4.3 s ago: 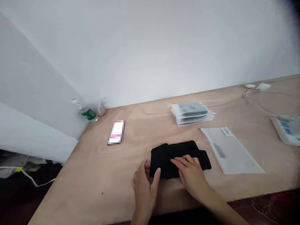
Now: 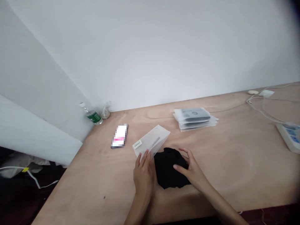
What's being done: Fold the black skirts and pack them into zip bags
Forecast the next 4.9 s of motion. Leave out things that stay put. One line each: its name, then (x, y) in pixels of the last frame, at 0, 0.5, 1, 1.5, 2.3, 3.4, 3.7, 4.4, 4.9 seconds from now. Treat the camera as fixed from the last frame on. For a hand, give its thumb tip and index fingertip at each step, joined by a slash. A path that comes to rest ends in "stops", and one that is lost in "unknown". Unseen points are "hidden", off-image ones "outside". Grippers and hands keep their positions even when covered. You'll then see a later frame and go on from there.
black skirt: (171, 167) (177, 164) (179, 159) (170, 151) (168, 156) (171, 160) (171, 161) (170, 159) (172, 162)
frosted zip bag with barcode label: (151, 143) (157, 141) (164, 149) (169, 152) (169, 155) (169, 160) (170, 161) (169, 159) (170, 163)
left hand: (145, 163)/(151, 152) (152, 161)/(156, 148) (165, 169)/(172, 151) (169, 176)/(178, 163) (163, 174)/(166, 175) (145, 175)/(149, 177) (159, 175)/(157, 159) (175, 169)/(164, 149) (155, 165)/(148, 151)
right hand: (175, 164)/(177, 150) (182, 157)/(179, 150) (180, 153)/(178, 149) (176, 153)/(169, 154) (163, 167)/(160, 149) (198, 176)/(193, 177) (187, 171)/(181, 157) (169, 167)/(171, 146) (180, 168)/(184, 146)

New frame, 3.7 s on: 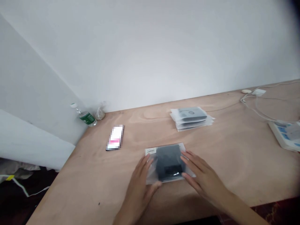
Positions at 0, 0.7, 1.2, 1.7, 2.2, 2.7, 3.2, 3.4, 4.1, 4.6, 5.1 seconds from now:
black skirt: (169, 162) (168, 160) (170, 164) (170, 164) (186, 112) (189, 115) stops
frosted zip bag with barcode label: (168, 163) (167, 161) (168, 164) (169, 165) (185, 112) (188, 115) stops
left hand: (157, 178)/(155, 161) (173, 170)/(162, 150) (153, 167)/(145, 152) (140, 169)/(135, 157) (140, 169)/(135, 158) (141, 169)/(136, 158) (147, 170)/(144, 157) (160, 169)/(158, 154) (166, 167)/(165, 152) (166, 167)/(164, 153) unknown
right hand: (185, 173)/(179, 158) (167, 168)/(169, 147) (178, 169)/(182, 147) (173, 177)/(158, 163) (194, 121)/(180, 112) (196, 119)/(181, 114) (195, 127)/(181, 118) (174, 158)/(164, 147) (168, 167)/(161, 155) stops

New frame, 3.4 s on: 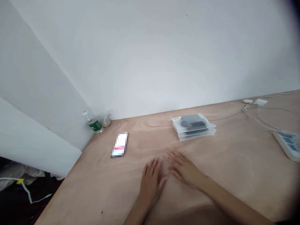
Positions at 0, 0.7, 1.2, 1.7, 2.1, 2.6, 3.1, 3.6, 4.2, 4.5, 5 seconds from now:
black skirt: (193, 123) (193, 123) (193, 123) (193, 123) (193, 123) (192, 123) (182, 148) (179, 192) (169, 188) (157, 179) (166, 180)
frosted zip bag with barcode label: (192, 124) (192, 124) (192, 124) (192, 124) (192, 124) (191, 124) (183, 153) (181, 195) (171, 188) (159, 179) (165, 181)
left hand: (164, 177)/(161, 162) (170, 176)/(168, 160) (170, 176)/(168, 160) unknown
right hand: (177, 166)/(168, 154) (171, 176)/(165, 163) (171, 176)/(165, 163) (171, 176)/(165, 163) (179, 158)/(176, 153) (197, 129)/(198, 132) (196, 151)/(195, 150) (170, 163)/(170, 165) (183, 163)/(190, 168) (188, 155)/(192, 161) (185, 172)/(186, 177)

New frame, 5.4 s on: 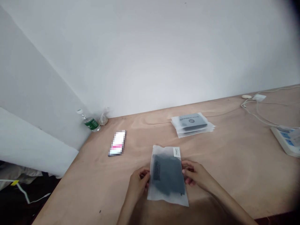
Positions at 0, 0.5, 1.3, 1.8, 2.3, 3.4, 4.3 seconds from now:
black skirt: (168, 175) (171, 175) (162, 180) (158, 179) (163, 164) (182, 170) (167, 170)
frosted zip bag with barcode label: (167, 175) (171, 175) (200, 177) (222, 166) (231, 165) (235, 165) (235, 165)
left hand: (151, 172)/(152, 172) (167, 174)/(165, 168) (156, 177)/(157, 174) (150, 172)/(146, 167) (160, 164)/(159, 156) (163, 193)/(165, 181) (134, 177)/(137, 171)
right hand: (182, 171)/(179, 167) (184, 171)/(177, 164) (209, 166)/(206, 160) (208, 164)/(208, 151) (212, 163)/(214, 151) (206, 173)/(206, 157) (204, 167)/(203, 164)

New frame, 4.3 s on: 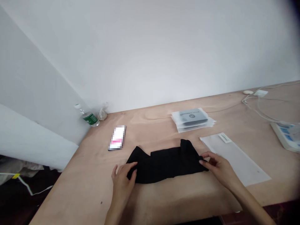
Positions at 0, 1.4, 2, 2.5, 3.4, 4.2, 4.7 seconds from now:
black skirt: (166, 164) (179, 192) (174, 181) (182, 193) stops
black skirt: (193, 116) (193, 116) (193, 116) (193, 116) (193, 116) (183, 181) (183, 196)
frosted zip bag with Rockbros logo: (192, 116) (192, 116) (192, 116) (192, 116) (192, 116) (183, 181) (182, 196)
left hand: (134, 171)/(136, 165) (153, 173)/(159, 169) (170, 167)/(165, 151) (160, 174)/(156, 156) (164, 193)/(163, 172) (151, 161)/(152, 153) (165, 156)/(164, 165)
right hand: (202, 161)/(201, 159) (198, 156)/(189, 154) (175, 162)/(177, 146) (176, 175)/(177, 154) (195, 133)/(193, 132) unknown

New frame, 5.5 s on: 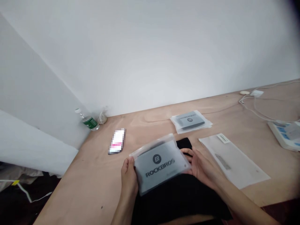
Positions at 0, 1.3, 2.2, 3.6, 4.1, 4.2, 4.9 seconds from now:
black skirt: (159, 165) (166, 167) (171, 173) (178, 179) (173, 177) (172, 178) (175, 173)
frosted zip bag with Rockbros logo: (159, 164) (228, 153) (237, 156) stops
left hand: (135, 157)/(138, 162) (160, 174)/(159, 167) (164, 182)/(168, 179) (157, 176)/(151, 160) (137, 183)/(134, 182) (130, 187)/(125, 188) (153, 161)/(159, 162)
right hand: (189, 149)/(181, 154) (237, 144)/(235, 146) (217, 155)/(217, 149) (200, 159)/(191, 159) (201, 165)/(198, 150) (203, 166)/(200, 151) (206, 160)/(194, 148)

